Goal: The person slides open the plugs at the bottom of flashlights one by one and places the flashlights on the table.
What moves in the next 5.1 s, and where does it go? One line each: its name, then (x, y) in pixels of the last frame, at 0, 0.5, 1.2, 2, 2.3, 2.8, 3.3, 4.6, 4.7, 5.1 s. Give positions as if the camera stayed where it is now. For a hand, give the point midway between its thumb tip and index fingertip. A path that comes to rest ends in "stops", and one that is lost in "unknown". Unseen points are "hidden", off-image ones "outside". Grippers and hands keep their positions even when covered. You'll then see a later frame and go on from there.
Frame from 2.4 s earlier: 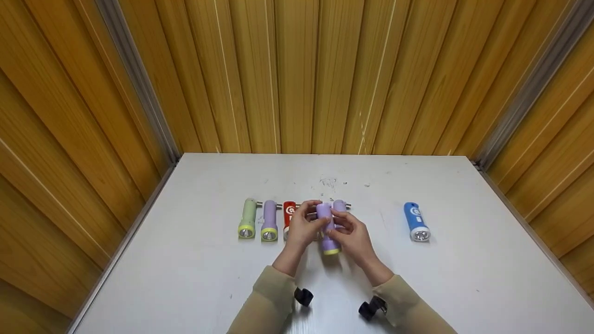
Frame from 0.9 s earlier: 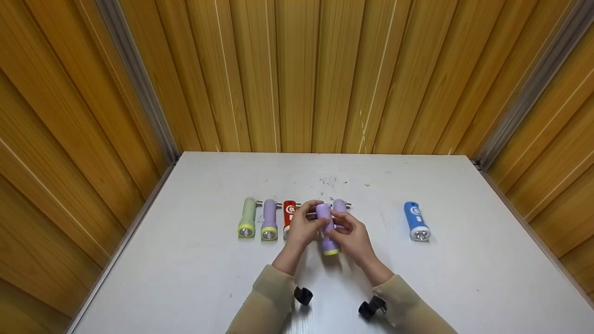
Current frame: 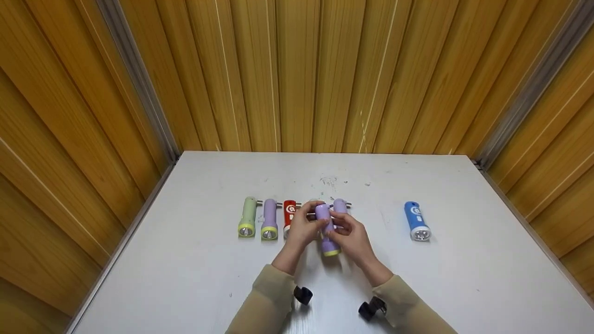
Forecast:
purple flashlight with yellow rim: (327, 230) (326, 231) (326, 231) (325, 232) (325, 232) (325, 231) (328, 227) (328, 220) (327, 220) (323, 217)

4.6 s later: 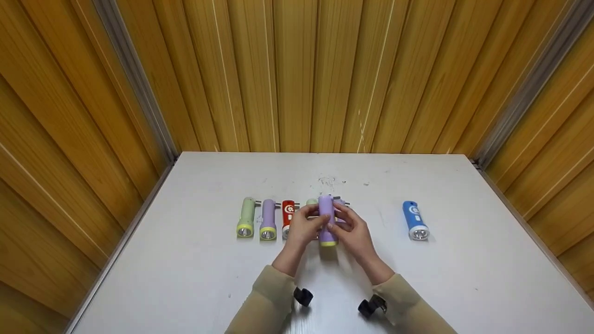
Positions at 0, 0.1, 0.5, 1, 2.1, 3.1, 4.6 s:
purple flashlight with yellow rim: (327, 220) (326, 220) (321, 217) (321, 217) (329, 213) (354, 210) (367, 210)
left hand: (330, 214) (329, 213) (325, 210) (325, 211) (334, 207) (359, 204) (375, 226)
right hand: (336, 217) (336, 217) (334, 219) (332, 220) (339, 216) (365, 211) (376, 210)

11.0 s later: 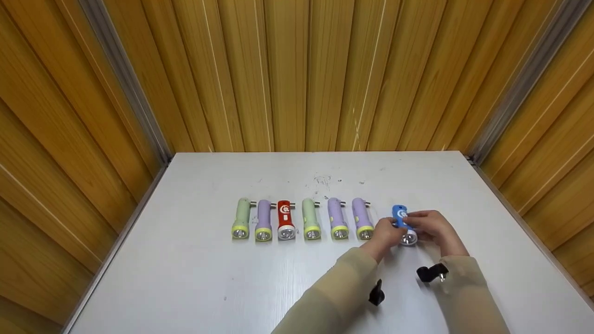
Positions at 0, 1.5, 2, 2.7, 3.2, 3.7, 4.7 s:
blue and white flashlight: (404, 225) (395, 210) (385, 207) (370, 207) (357, 207) (344, 213) (338, 216)
left hand: (407, 230) (398, 214) (388, 211) (372, 210) (360, 212) (346, 218) (341, 224)
right hand: (412, 221) (402, 205) (392, 202) (378, 201) (366, 204) (352, 208) (345, 213)

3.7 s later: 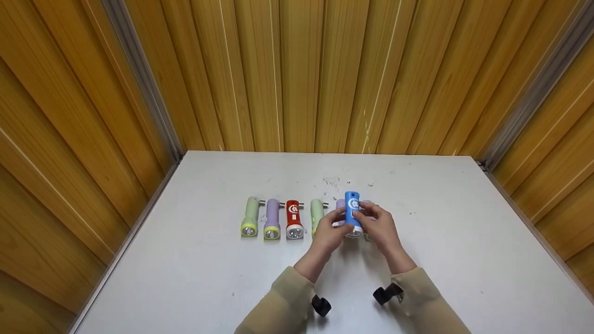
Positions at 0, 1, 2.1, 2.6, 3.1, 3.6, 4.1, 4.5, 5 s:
blue and white flashlight: (353, 214) (347, 217) (348, 217) (347, 218) (338, 224) (332, 228) stops
left hand: (355, 219) (349, 225) (350, 225) (347, 222) (335, 213) stops
right hand: (361, 210) (354, 214) (355, 214) (353, 214) (346, 220) (339, 225) stops

